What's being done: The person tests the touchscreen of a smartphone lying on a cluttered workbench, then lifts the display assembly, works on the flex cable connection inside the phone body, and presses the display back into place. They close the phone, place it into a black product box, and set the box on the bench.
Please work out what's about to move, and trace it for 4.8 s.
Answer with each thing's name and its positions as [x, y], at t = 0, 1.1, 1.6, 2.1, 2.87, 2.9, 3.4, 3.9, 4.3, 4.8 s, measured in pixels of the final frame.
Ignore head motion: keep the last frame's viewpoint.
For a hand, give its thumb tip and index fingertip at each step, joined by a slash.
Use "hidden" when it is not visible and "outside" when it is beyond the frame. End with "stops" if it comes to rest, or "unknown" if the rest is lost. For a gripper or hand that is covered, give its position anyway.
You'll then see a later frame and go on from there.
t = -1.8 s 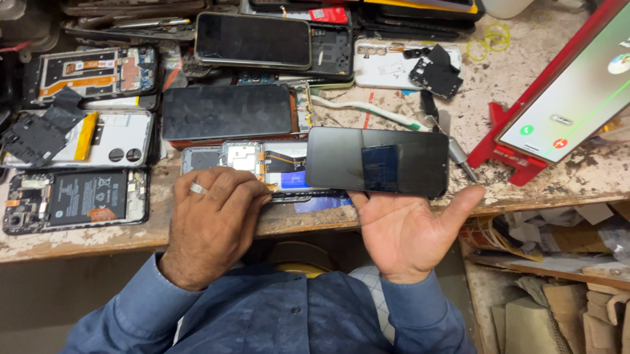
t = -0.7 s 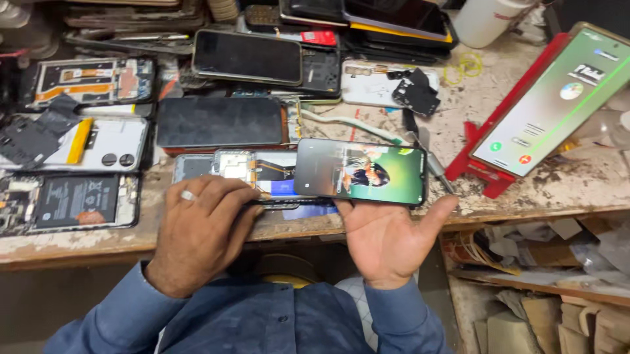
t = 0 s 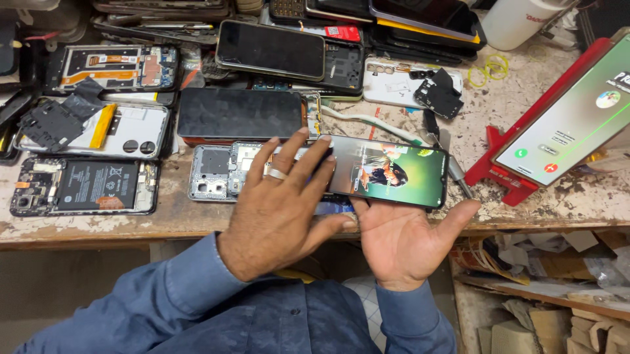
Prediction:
left hand: [348, 224]/[328, 159] [403, 245]/[385, 168] [375, 249]/[355, 164] [362, 244]/[346, 163] [333, 245]/[325, 186] [335, 246]/[327, 185] [413, 262]/[423, 195] [395, 277]/[393, 189] [387, 253]/[372, 167] [397, 304]/[415, 218]
right hand: [483, 208]/[415, 141] [489, 208]/[413, 148] [486, 213]/[414, 149] [494, 214]/[417, 146] [495, 208]/[418, 143] [496, 208]/[418, 143] [486, 216]/[409, 158] [492, 214]/[419, 158] [490, 216]/[414, 152] [484, 216]/[410, 169]

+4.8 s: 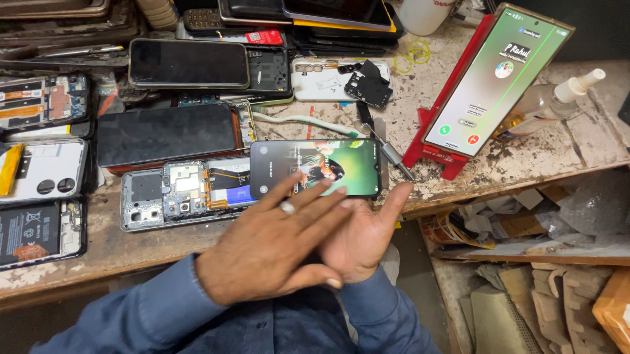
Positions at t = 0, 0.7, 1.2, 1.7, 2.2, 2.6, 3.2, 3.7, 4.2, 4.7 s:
smartphone display assembly with orange flex cable: [315, 169] [317, 166] [318, 167] [317, 158] [322, 157] [310, 159] [317, 162] [320, 167] [314, 164] [311, 157]
left hand: [339, 287]/[344, 201] [332, 279]/[337, 194] [329, 257]/[324, 182] [308, 239]/[292, 167] [307, 241]/[295, 167] [302, 221]/[282, 153] [308, 256]/[300, 191] [373, 278]/[375, 198] [219, 226]/[213, 204] [146, 212]/[144, 201]
right hand: [412, 188]/[339, 155] [412, 181]/[337, 145] [415, 183]/[338, 145] [407, 170]/[337, 129] [412, 175]/[337, 133] [398, 172]/[331, 127] [413, 180]/[342, 138] [414, 193]/[358, 162] [407, 180]/[343, 130] [405, 174]/[332, 122]

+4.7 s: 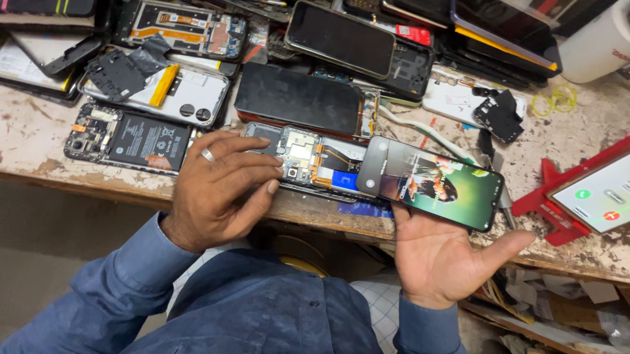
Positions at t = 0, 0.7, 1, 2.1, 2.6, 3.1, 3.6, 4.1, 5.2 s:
smartphone display assembly with orange flex cable: [430, 184] [430, 178] [428, 179] [427, 182] [424, 180] [434, 200] [447, 172] [387, 122] [437, 117]
left hand: [272, 184]/[275, 174] [279, 191]/[294, 135] [274, 192]/[295, 145] [278, 190]/[297, 140] [277, 188]/[294, 137] [395, 233]/[436, 144] [407, 220]/[441, 141] [374, 183]/[389, 105] [395, 160]/[421, 77]
right hand: [533, 242]/[474, 160] [533, 232]/[468, 153] [536, 226]/[468, 152] [533, 225]/[473, 157] [531, 221]/[468, 154] [534, 250]/[471, 168] [467, 232]/[451, 191] [435, 203]/[475, 174] [403, 169]/[442, 143]

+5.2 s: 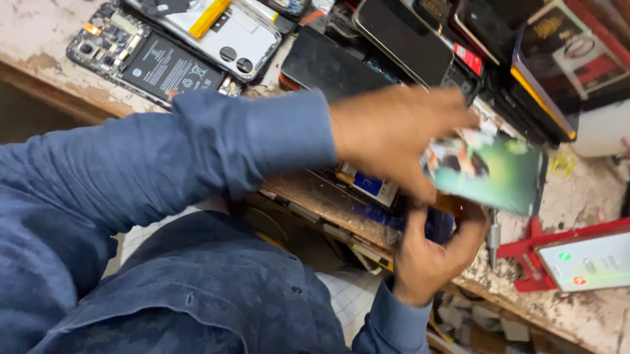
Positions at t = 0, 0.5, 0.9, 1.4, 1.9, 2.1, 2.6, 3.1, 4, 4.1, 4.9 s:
smartphone display assembly with orange flex cable: [474, 167] [440, 167] [424, 151] [447, 136] [406, 102] [405, 99] [399, 83] [388, 73] [385, 64] [386, 63] [385, 57]
left hand: [422, 192]/[472, 124] [434, 192]/[459, 150] [423, 177]/[454, 141] [394, 162]/[442, 87] [371, 156]/[409, 70] [372, 156]/[410, 68] [373, 146]/[404, 57] [368, 140]/[403, 65] [365, 138]/[397, 60] [364, 138]/[399, 61] [366, 132]/[394, 55]
right hand: [418, 199]/[464, 188] [420, 199]/[442, 186] [425, 183]/[451, 171] [420, 204]/[471, 187] [357, 216]/[378, 195] [343, 218]/[372, 193] [341, 215]/[375, 184] [340, 212]/[373, 180] stops

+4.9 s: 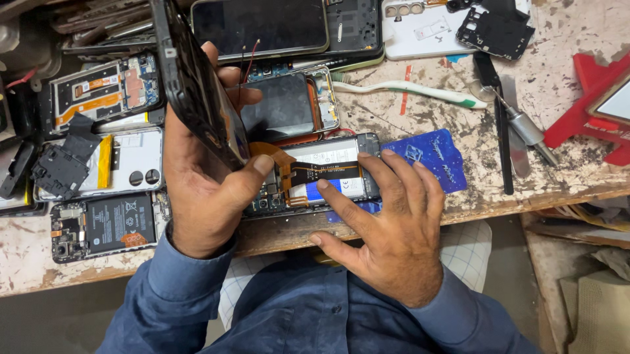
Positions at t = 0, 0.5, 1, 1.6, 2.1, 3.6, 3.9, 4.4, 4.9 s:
smartphone display assembly with orange flex cable: [201, 87] [198, 89] [188, 84] [158, 84] [120, 100] [104, 88] [102, 84] [97, 86] [90, 91]
left hand: [263, 161]/[209, 76] [261, 161]/[206, 77] [254, 157]/[199, 76] [233, 153]/[173, 71] [201, 159]/[132, 84] [189, 149]/[121, 79] [190, 145]/[121, 79] [189, 142]/[118, 74] [182, 149]/[114, 83]
right hand: [314, 239]/[323, 188] [315, 239]/[322, 189] [313, 240]/[320, 189] [314, 237]/[321, 186] [311, 235]/[317, 179] [296, 212]/[304, 162] [299, 210]/[308, 160] [302, 209]/[313, 159] [300, 214]/[314, 164]

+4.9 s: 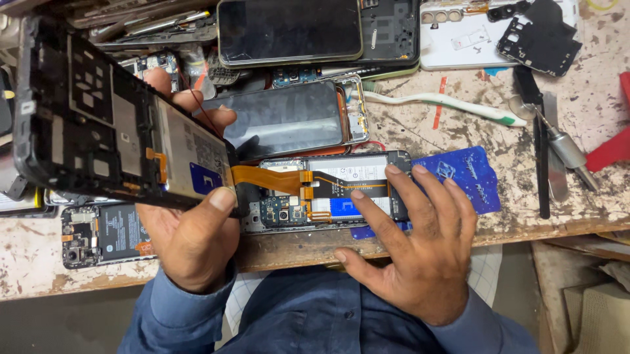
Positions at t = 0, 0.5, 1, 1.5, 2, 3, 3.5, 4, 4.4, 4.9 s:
smartphone display assembly with orange flex cable: [128, 126] [129, 132] [132, 132] [146, 149] [196, 191] [220, 166] [220, 166] [220, 184] [201, 218] [187, 206]
left hand: [226, 190]/[151, 112] [226, 201]/[152, 114] [225, 201]/[152, 111] [233, 219]/[162, 124] [240, 220]/[192, 139] [244, 172]/[231, 119] [246, 173]/[235, 121] [241, 198]/[217, 130] [242, 249]/[199, 167] [257, 251]/[182, 157]
right hand: [338, 249]/[357, 198] [337, 259]/[358, 206] [337, 262]/[358, 207] [347, 280]/[371, 224] [570, 301]/outside outside outside outside outside outside

